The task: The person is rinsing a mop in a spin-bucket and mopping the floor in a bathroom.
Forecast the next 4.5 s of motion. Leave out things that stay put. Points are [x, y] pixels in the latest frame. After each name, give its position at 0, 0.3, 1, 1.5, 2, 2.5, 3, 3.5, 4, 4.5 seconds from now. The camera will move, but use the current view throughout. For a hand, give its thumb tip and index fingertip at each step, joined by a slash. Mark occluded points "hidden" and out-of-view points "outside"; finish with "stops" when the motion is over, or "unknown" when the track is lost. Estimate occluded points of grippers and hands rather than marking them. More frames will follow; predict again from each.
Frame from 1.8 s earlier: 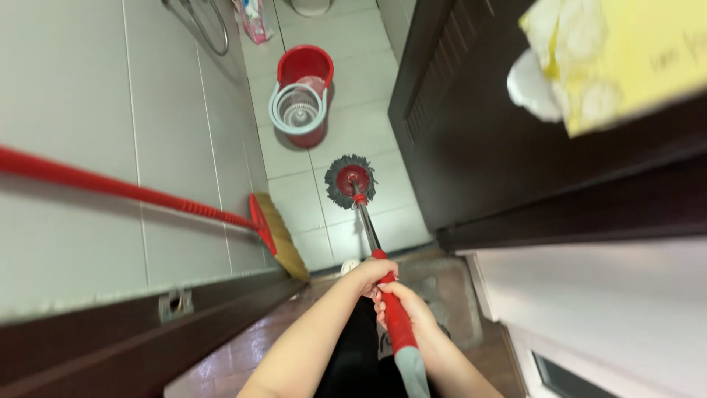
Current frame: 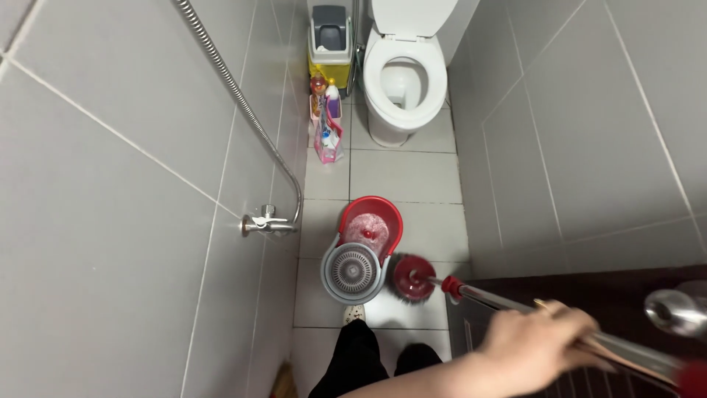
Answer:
red-handled spin mop: [503, 303] [492, 231] [445, 133] [427, 130] [424, 136] [437, 122] [410, 130] [426, 145] [453, 132] [467, 123]
left hand: [594, 360]/[584, 331] [616, 289]/[610, 277] [453, 160]/[435, 158] [433, 150]/[421, 167] [434, 161]/[427, 152] [439, 146]/[428, 146] [420, 141]/[410, 146] [432, 176]/[415, 167] [463, 158]/[451, 170] [467, 155]/[457, 162]

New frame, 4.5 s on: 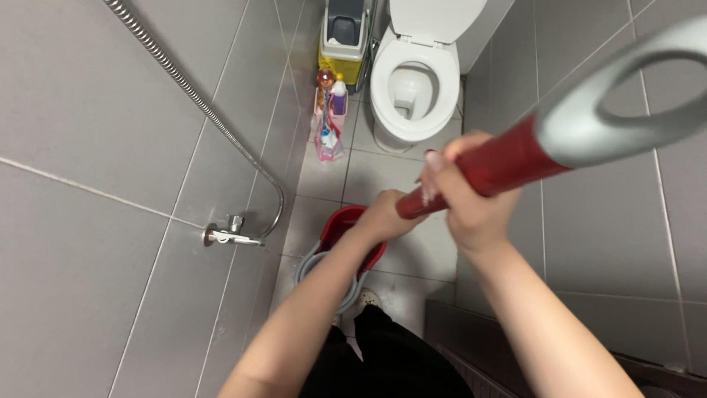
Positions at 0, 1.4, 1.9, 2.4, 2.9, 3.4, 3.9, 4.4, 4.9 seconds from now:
red-handled spin mop: [420, 202] [457, 171] [410, 214] [427, 170] [412, 187] [400, 175] [398, 188] [418, 142] [399, 193]
left hand: [424, 221]/[413, 222] [442, 207]/[422, 205] [403, 236]/[396, 225] [416, 199]/[404, 189] [411, 211]/[406, 198] [391, 200]/[382, 193] [393, 211]/[385, 207] [408, 177]/[394, 167] [393, 214]/[386, 210]
right hand: [429, 155]/[443, 165] [413, 160]/[426, 174] [378, 219]/[387, 212] [386, 175]/[402, 175] [381, 196]/[390, 198] [363, 184]/[376, 182] [365, 200]/[377, 197] [375, 149]/[395, 148] [369, 206]/[380, 201]

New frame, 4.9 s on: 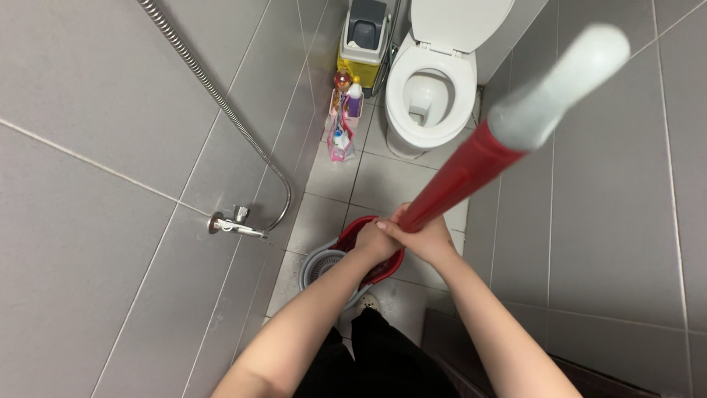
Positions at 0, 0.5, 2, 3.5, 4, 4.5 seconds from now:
red-handled spin mop: [414, 218] [413, 196] [394, 171] hidden [400, 165] [403, 179]
red spin bucket with gray basket: [349, 261] [349, 261] [349, 228] [321, 197] [294, 204] [290, 201]
left hand: [405, 237]/[398, 231] [413, 219]/[403, 190] [305, 256]/[292, 266] [297, 201]/[297, 209] [306, 199]/[302, 202] [316, 189]/[309, 192]
right hand: [384, 227]/[396, 223] [380, 207]/[390, 202] [389, 163]/[396, 168] unknown

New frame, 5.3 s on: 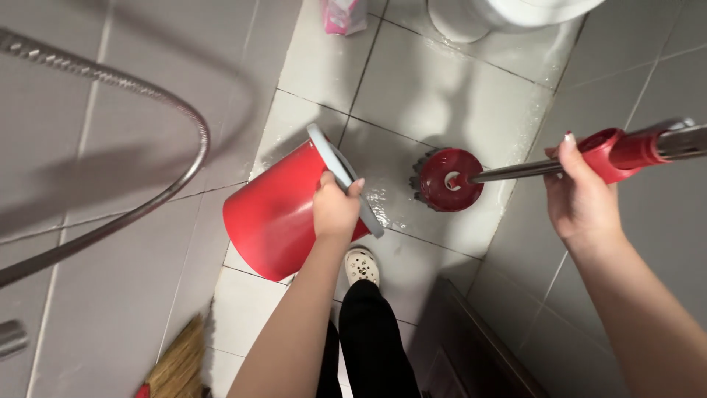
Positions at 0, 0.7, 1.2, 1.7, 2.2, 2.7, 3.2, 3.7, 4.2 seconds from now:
red-handled spin mop: [580, 161] [468, 128] [393, 153] [390, 137] [416, 165] [422, 132] [421, 115] [439, 107] [492, 100]
red spin bucket with gray basket: [296, 206] [302, 183] [290, 204] [290, 175] [306, 184] stops
chrome faucet lever: hidden outside outside outside outside [96, 169] [96, 103] [126, 90] [52, 39]
left hand: [357, 184]/[337, 182] [248, 241]/[227, 231] [215, 271]/[225, 282] [222, 254]/[230, 257] [130, 217]/[45, 189] [159, 182]/[103, 112] [85, 64]/[9, 12] [68, 59]/[39, 24] [235, 145]/[258, 138]
right hand: [567, 144]/[576, 141] [492, 117]/[489, 123] [401, 155]/[401, 144] [350, 123]/[350, 131] [410, 144]/[422, 138] [455, 63]/[445, 97] [385, 81]/[394, 108] [414, 65]/[417, 98] [511, 36]/[515, 70]

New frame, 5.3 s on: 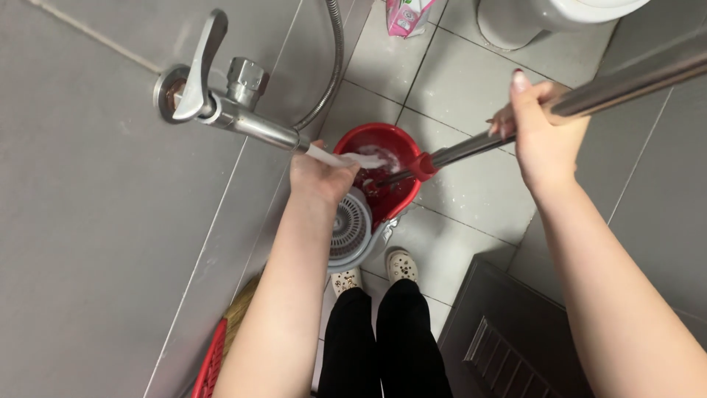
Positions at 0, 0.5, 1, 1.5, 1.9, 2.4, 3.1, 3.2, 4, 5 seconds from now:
red-handled spin mop: [530, 119] [520, 95] [532, 96] [539, 101] [531, 95] [526, 93] [535, 99] [536, 99] [535, 104] [428, 73]
left hand: [312, 146]/[323, 139] [333, 131]/[345, 128] [327, 127]/[337, 124] [314, 132]/[323, 126] [325, 137]/[334, 133] [335, 137]/[342, 132] [349, 133]/[358, 126] [343, 129]/[354, 123] [335, 120]/[347, 117] [223, 194]/[180, 165]
right hand: [520, 74]/[518, 107] [486, 66]/[499, 85] [513, 58]/[516, 87] [506, 70]/[512, 95] [503, 62]/[508, 87] [496, 61]/[502, 85] [501, 70]/[506, 95] [502, 69]/[508, 94] [498, 74]/[503, 99] [379, 86]/[389, 99]

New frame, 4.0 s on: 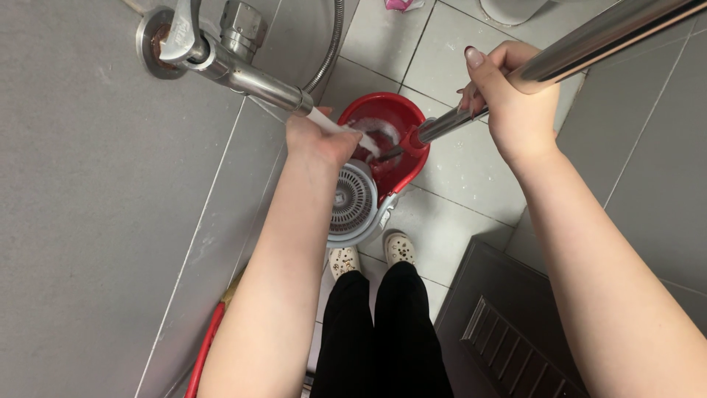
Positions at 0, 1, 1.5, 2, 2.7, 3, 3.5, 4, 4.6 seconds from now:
red-handled spin mop: [514, 85] [403, 56] [486, 83] [523, 180] [537, 200] [525, 186] [455, 187] [567, 189] [558, 167]
chrome faucet lever: [183, 24] [183, 24] [198, 120] [238, 135] [242, 133] [247, 142] [250, 141] [255, 137] [238, 124]
left hand: [310, 111]/[322, 107] [180, 194]/[125, 164] [249, 143]/[215, 103] [280, 155]/[235, 97] [285, 147]/[257, 108] [305, 164]/[285, 155] [306, 173]/[289, 157] [305, 168]/[297, 144] [363, 202]/[371, 176]
right hand: [475, 54]/[481, 81] [352, 72]/[363, 85] [447, 35]/[462, 46] [503, 136]/[509, 172] [506, 162]/[513, 191] [473, 147]/[488, 180] [393, 185]/[412, 200] [500, 116]/[495, 195] [515, 106]/[504, 174]

